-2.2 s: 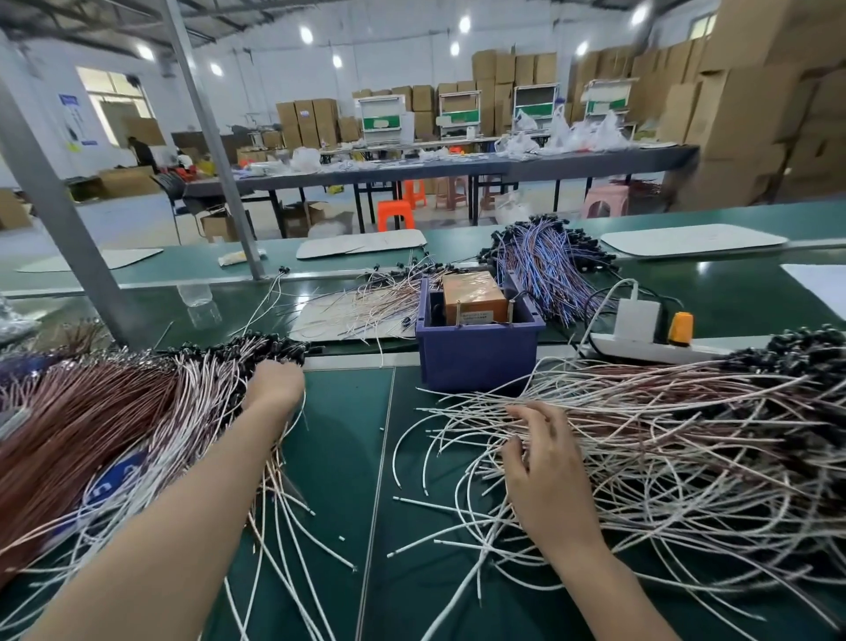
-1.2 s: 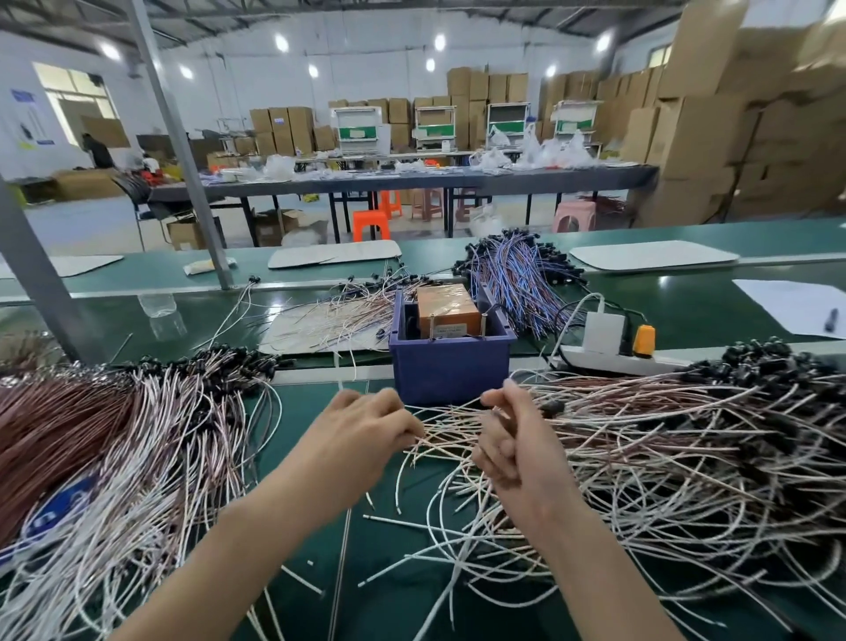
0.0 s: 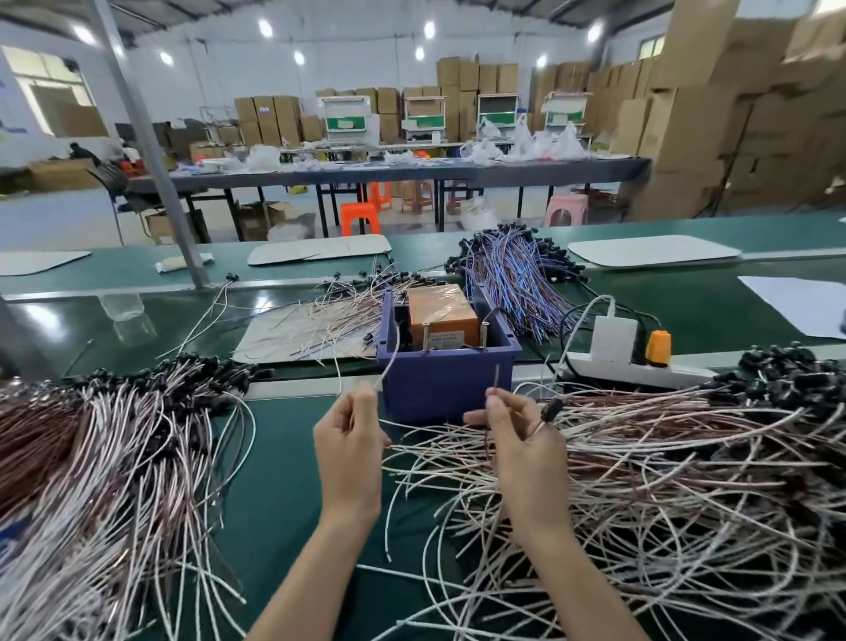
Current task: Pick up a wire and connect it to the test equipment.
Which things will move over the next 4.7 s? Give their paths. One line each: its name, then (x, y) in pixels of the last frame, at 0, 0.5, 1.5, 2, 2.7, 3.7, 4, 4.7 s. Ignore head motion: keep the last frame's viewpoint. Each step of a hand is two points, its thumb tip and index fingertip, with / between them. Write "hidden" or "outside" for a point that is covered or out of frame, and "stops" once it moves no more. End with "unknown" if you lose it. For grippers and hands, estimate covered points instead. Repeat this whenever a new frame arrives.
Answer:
white and brown wire with black bulb socket: (456, 447) (451, 431) (451, 433) (450, 432) (594, 405) hidden hidden hidden
left hand: (366, 389)/(367, 434) (386, 393)/(375, 441) (393, 390)/(382, 438) (372, 387)/(373, 430) (352, 393)/(376, 415) (346, 397)/(378, 410) (274, 427)/(257, 412) (343, 417)/(370, 379)
right hand: (493, 398)/(486, 395) (494, 365)/(487, 366) (490, 365)/(485, 363) (512, 370)/(491, 368) (744, 332)/(790, 318) (472, 447)/(480, 408) (472, 450)/(473, 422) (466, 430)/(503, 367)

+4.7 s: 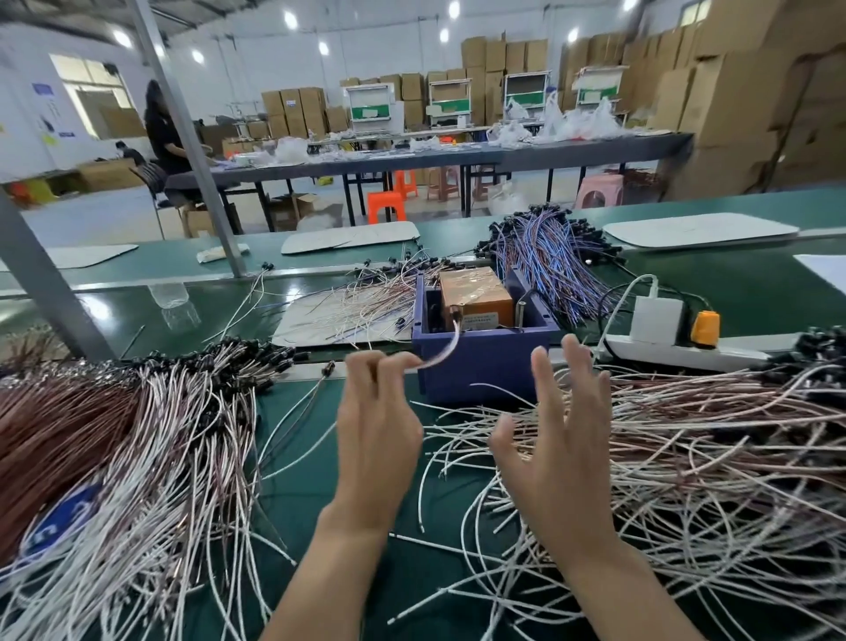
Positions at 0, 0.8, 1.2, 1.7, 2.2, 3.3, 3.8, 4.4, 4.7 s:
white and brown wire with black bulb socket: (383, 370) (503, 410) (501, 423) (525, 432) (524, 441) (535, 387) hidden hidden hidden
white and brown wire with black bulb socket: (268, 443) (268, 443) (268, 443) (268, 443) (268, 443) (268, 443) (268, 443) (274, 441) (355, 389)
left hand: (381, 395)/(407, 358) (406, 367)/(439, 369) (357, 377)/(372, 385) (435, 378)/(449, 414) (444, 384)/(466, 407) (383, 378)/(412, 381) (366, 376)/(368, 372) (293, 403)/(287, 396) (375, 309)/(383, 309)
right hand: (504, 409)/(542, 345) (505, 417)/(483, 408) (530, 409)/(517, 390) (563, 395)/(532, 391) (577, 400)/(546, 397) (650, 324)/(669, 362) (558, 403)/(549, 389) (550, 429)/(554, 411) (461, 389)/(497, 304)

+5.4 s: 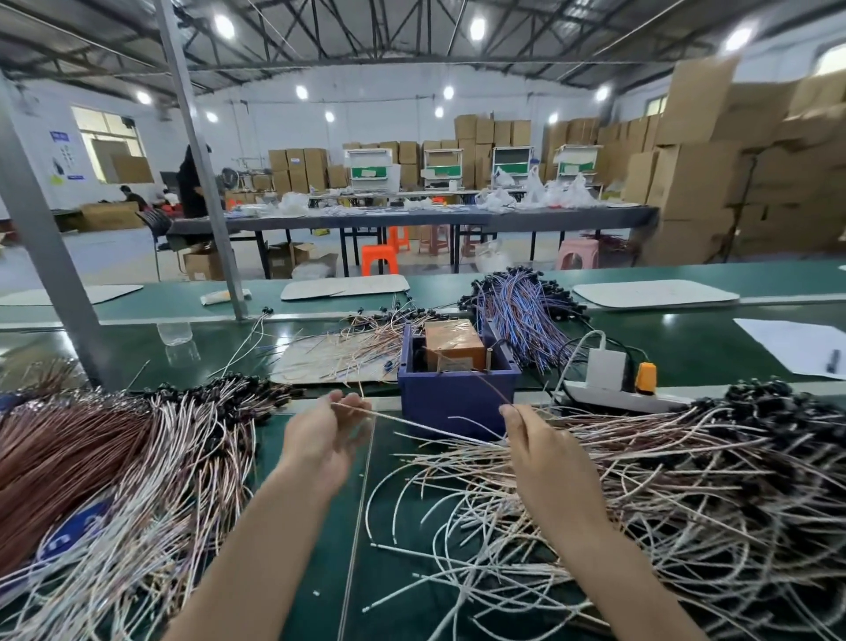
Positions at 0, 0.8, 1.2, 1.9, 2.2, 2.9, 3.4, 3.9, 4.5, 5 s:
white and brown wire with black bulb socket: (463, 436) (510, 463) (511, 467) (511, 464) (514, 466) (504, 464) (505, 464) (486, 440) hidden hidden
left hand: (337, 404)/(352, 395) (430, 428)/(441, 443) (424, 428)/(438, 442) (414, 425)/(425, 420) (411, 420)/(419, 413) (416, 424)/(425, 417) (416, 425)/(424, 418) (366, 415)/(386, 422) (361, 414)/(373, 415) (237, 450)/(239, 453)
right hand: (509, 407)/(497, 415) (519, 454)/(523, 422) (518, 453)/(521, 424) (521, 451)/(520, 423) (526, 448)/(527, 423) (502, 447)/(510, 423) (502, 445)/(509, 421) (560, 401)/(563, 444) (500, 461)/(497, 439) (483, 485)/(477, 471)

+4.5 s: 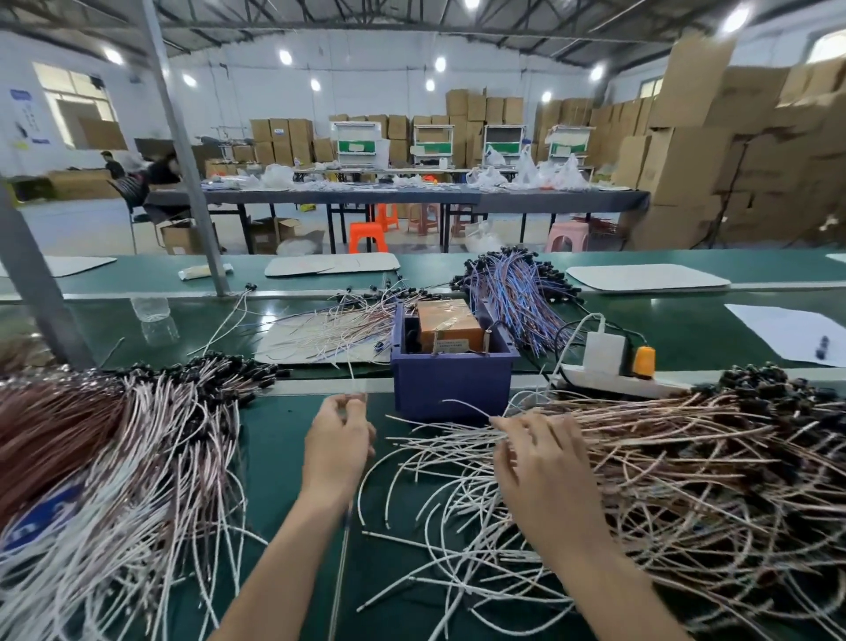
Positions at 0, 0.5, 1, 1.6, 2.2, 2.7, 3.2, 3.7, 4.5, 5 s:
white and brown wire with black bulb socket: hidden hidden (262, 415) (429, 391) (456, 407) (495, 443) (490, 438) (488, 439) (492, 443) (493, 434)
left hand: (350, 397)/(363, 398) (217, 434)/(219, 437) (320, 310)/(331, 305) (424, 384)/(428, 378) (382, 334)/(401, 334) (397, 399)/(403, 433) (409, 392)/(426, 416) (408, 394)/(425, 416) (399, 393)/(418, 418) (362, 394)/(397, 404)
right hand: (496, 448)/(493, 424) (477, 471)/(471, 457) (475, 439)/(496, 383) (476, 421)/(462, 397) (465, 417)/(445, 421) (509, 401)/(494, 392) (501, 392)/(491, 379) (499, 392)/(488, 379) (506, 395)/(491, 383) (583, 343)/(593, 378)

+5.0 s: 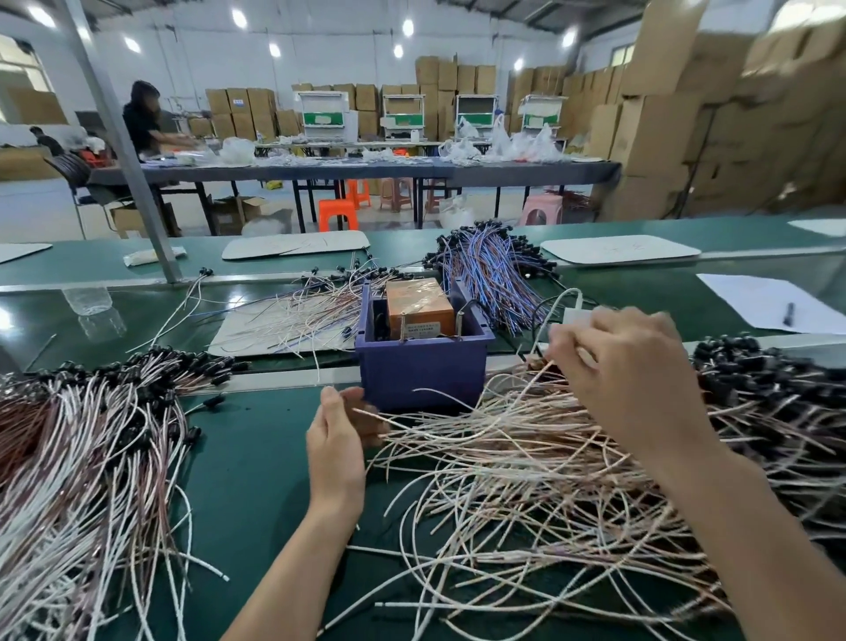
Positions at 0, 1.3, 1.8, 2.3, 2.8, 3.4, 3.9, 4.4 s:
white and brown wire with black bulb socket: hidden hidden (158, 144) (399, 407) (386, 433) (397, 448) (434, 439) (411, 455)
left hand: (326, 388)/(365, 396) (183, 389)/(169, 407) (87, 114)/(162, 137) (387, 406)/(399, 393) (361, 398)/(390, 399) (337, 387)/(362, 418) (448, 435)/(461, 473) (387, 399)/(405, 462)
right hand: (565, 324)/(575, 360) (434, 467)/(426, 428) (417, 341)/(344, 346) (401, 410)/(378, 402) (420, 442)/(412, 405) (467, 434)/(493, 368) (448, 424)/(477, 362) (480, 391)/(459, 388)

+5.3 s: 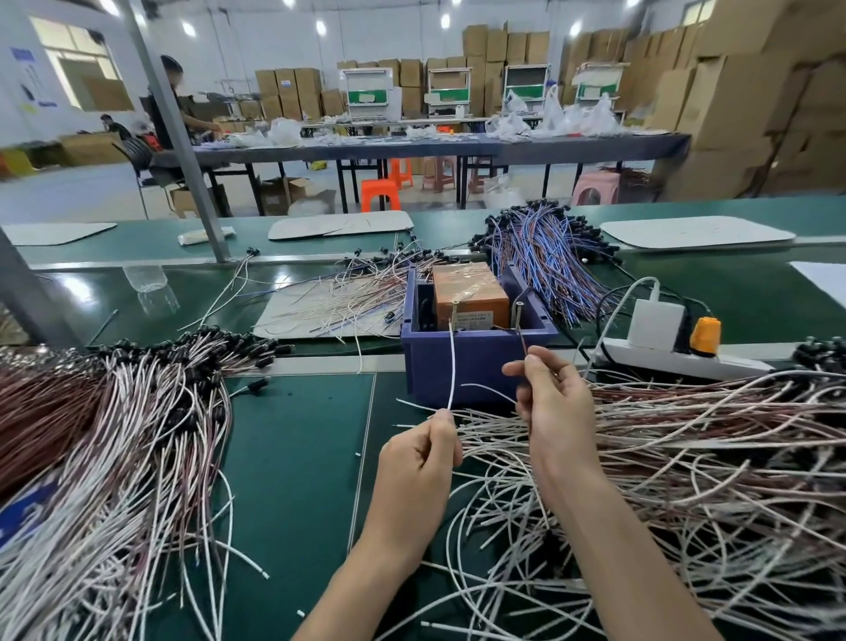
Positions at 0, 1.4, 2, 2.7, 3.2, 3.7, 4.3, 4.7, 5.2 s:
white and brown wire with black bulb socket: (482, 456) (403, 423) (547, 334) hidden hidden hidden hidden hidden hidden
white and brown wire with black bulb socket: hidden hidden hidden hidden hidden hidden (242, 475) (330, 133) (540, 443)
left hand: (446, 410)/(446, 474) (357, 367)/(385, 363) (351, 378)/(409, 382) (346, 392)/(396, 403) (277, 382)/(277, 384) (194, 435)/(205, 426) (237, 363)/(230, 368) (185, 88)/(172, 101) (467, 434)/(461, 431)
right hand: (530, 357)/(526, 349) (426, 410)/(413, 418) (563, 314)/(556, 325) (457, 460)/(446, 421) (465, 463)/(446, 443) (466, 465)/(446, 445) (473, 458)/(450, 437) (526, 425)/(498, 410) (538, 426)/(517, 403)

